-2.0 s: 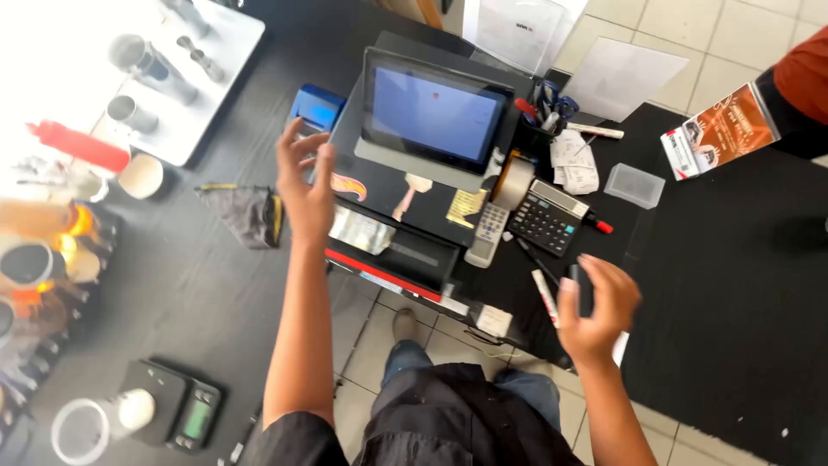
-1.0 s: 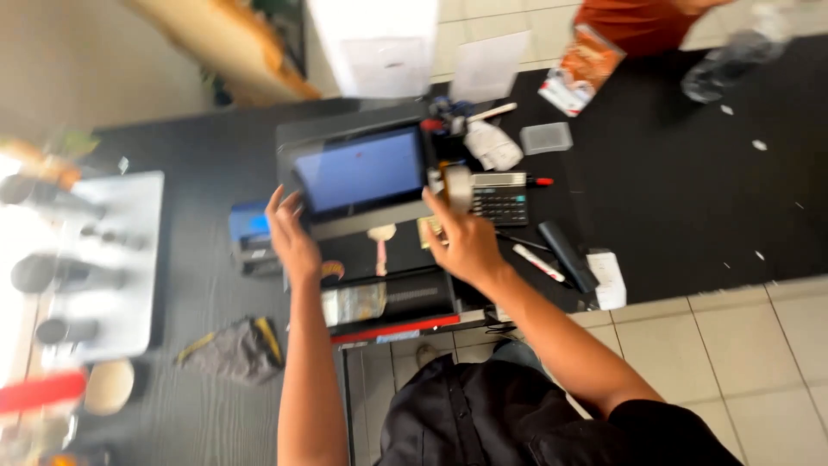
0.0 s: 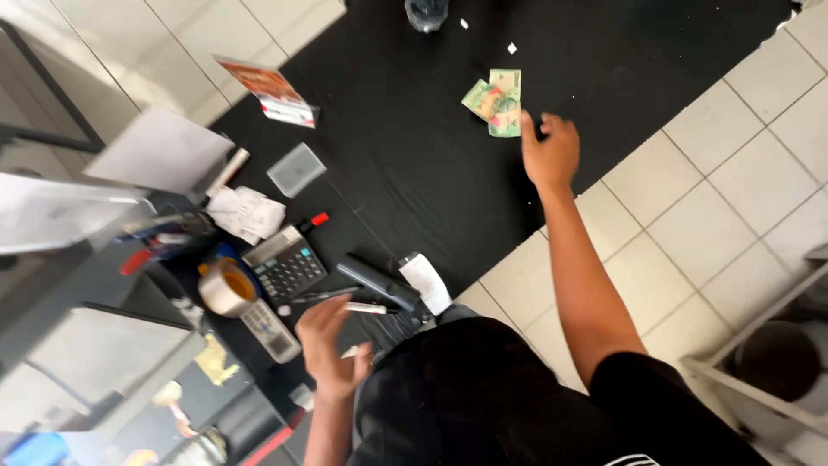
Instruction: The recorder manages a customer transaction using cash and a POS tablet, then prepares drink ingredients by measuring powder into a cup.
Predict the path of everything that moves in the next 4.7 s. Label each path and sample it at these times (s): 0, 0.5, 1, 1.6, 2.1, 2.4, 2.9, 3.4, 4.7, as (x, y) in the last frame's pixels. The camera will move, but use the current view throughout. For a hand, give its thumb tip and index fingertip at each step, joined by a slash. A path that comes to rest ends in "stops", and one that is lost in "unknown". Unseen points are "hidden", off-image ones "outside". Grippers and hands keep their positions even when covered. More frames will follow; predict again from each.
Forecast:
green banknotes: (497, 102) (498, 172) (248, 420) outside outside outside (253, 425) (248, 398) (207, 413)
purple banknote: hidden hidden (282, 350) (282, 350) (282, 350) (282, 350) (282, 350) (262, 397) (280, 264)
black cash drawer with red front: (233, 438) (235, 369) (224, 429) stops
left hand: (371, 337)/(348, 308) (263, 391)/(234, 378) (259, 444)/(225, 420) outside outside outside (188, 450)/(158, 453) outside/(217, 455) outside/(330, 463)
right hand: (524, 121)/(543, 121) (511, 172)/(504, 149) (240, 446)/(219, 400) outside (211, 462)/(227, 425) outside/(172, 452) (209, 445)/(225, 441) (237, 448)/(237, 432) (255, 329)/(258, 293)

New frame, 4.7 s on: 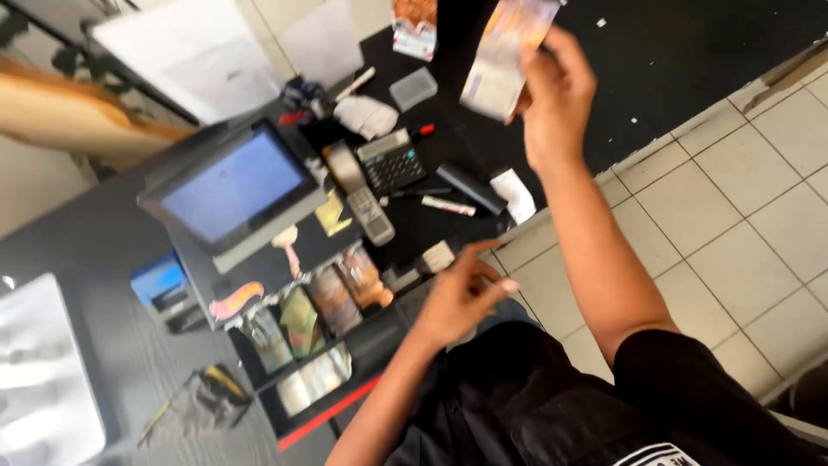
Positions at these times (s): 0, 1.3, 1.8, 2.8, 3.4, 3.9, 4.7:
green banknotes: (301, 322) (301, 322) (301, 322) (306, 269) (287, 288) (275, 308) (270, 299)
purple banknote: (508, 54) hidden outside hidden hidden hidden hidden
left hand: (513, 289)/(498, 244) (678, 60)/(640, 39) (666, 84)/outside (328, 297)/(318, 297) (280, 303)/(276, 299) (244, 303)/(220, 296) (256, 293)/(239, 287)
right hand: (526, 55)/(529, 33) outside (597, 80)/outside (314, 284)/(306, 282) (287, 284)/(268, 290) (280, 319)/(273, 312) (282, 307)/(273, 291)

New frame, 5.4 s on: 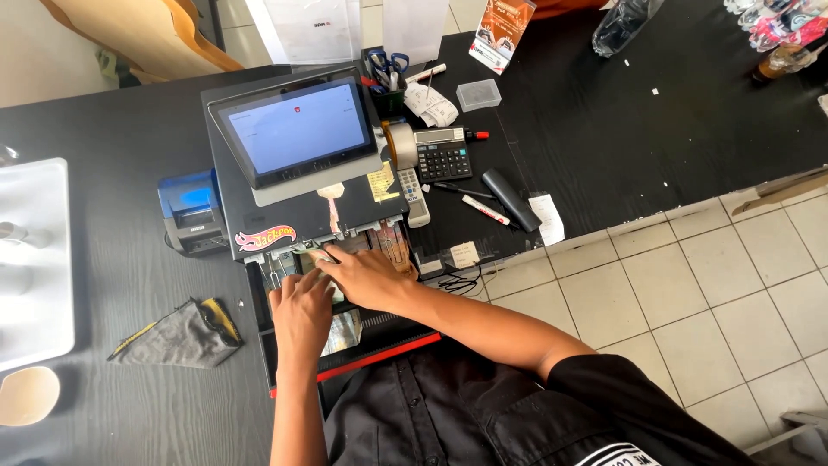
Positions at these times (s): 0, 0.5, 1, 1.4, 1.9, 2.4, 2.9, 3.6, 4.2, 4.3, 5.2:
green banknotes: (318, 268) (300, 266) (315, 270) (318, 259) (318, 259) (318, 259) (318, 259) (318, 259) (318, 259) (318, 259) hidden
black cash drawer with red front: (347, 311) (347, 311) (347, 311) (347, 311) (347, 311) (347, 311) (347, 311) (297, 266) (330, 281) (320, 282) (272, 269)
left hand: (334, 287)/(331, 277) (329, 302)/(328, 304) (328, 290)/(322, 280) (310, 232)/(311, 230) (337, 259)/(329, 252) (329, 263)/(323, 252) (352, 277)/(341, 257) (362, 294)/(358, 275) (377, 289)/(368, 275) (352, 295)/(339, 285) (145, 170)/(102, 146)
right hand: (342, 270)/(322, 262) (330, 273)/(320, 266) (341, 265)/(324, 264) (369, 227)/(368, 227) (395, 206)/(384, 198) (355, 239)/(344, 237) (452, 258)/(449, 251) unknown

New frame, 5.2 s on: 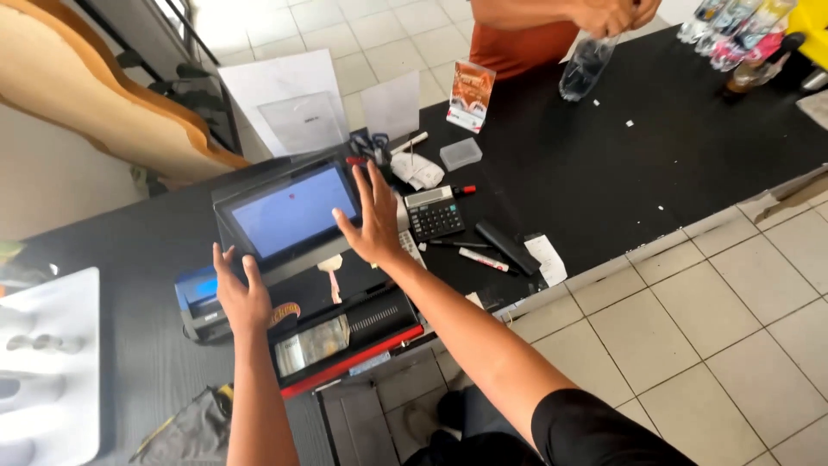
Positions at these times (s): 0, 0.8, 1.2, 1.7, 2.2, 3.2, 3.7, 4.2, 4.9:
left hand: (247, 256)/(216, 243) (275, 241)/(242, 223) (301, 242)/(269, 228) (296, 246)/(264, 231) (295, 245)/(263, 230) (304, 253)/(257, 233) stops
right hand: (333, 207)/(352, 164) (347, 197)/(346, 163) (366, 210)/(368, 179) (352, 210)/(365, 171) (353, 205)/(371, 162) (346, 202)/(358, 157) stops

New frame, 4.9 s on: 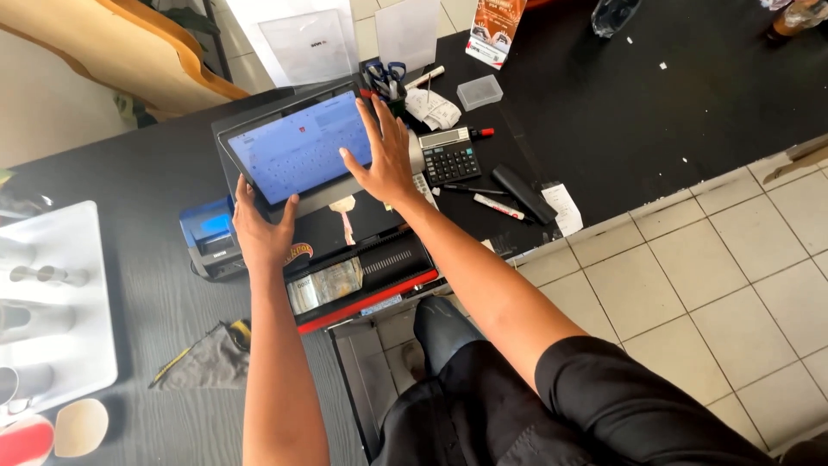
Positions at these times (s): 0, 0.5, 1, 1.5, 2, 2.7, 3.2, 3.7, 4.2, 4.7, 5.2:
right hand: (342, 150)/(358, 101) (343, 150)/(360, 101) (344, 150)/(359, 101) (344, 151)/(360, 102) (349, 150)/(366, 104) (356, 156)/(374, 112) (363, 131)/(390, 96) (354, 127)/(381, 89) (361, 127)/(387, 93) (355, 132)/(377, 96) (363, 134)/(384, 102)

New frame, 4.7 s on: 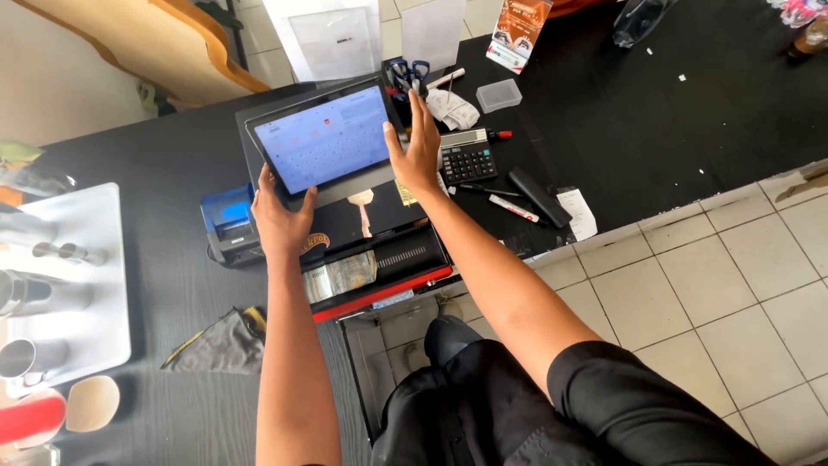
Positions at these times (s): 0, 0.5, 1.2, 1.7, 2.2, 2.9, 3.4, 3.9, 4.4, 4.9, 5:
left hand: (314, 192)/(267, 166) (314, 190)/(272, 162) (323, 188)/(282, 164) (322, 183)/(286, 164) (319, 185)/(280, 169) (319, 183)/(284, 168) stops
right hand: (385, 125)/(410, 90) (392, 127)/(416, 96) (403, 131)/(424, 102) (395, 139)/(411, 104) (358, 156)/(368, 113) (373, 162)/(364, 144) (376, 159)/(368, 138) (385, 152)/(377, 132) (387, 173)/(372, 156) stops

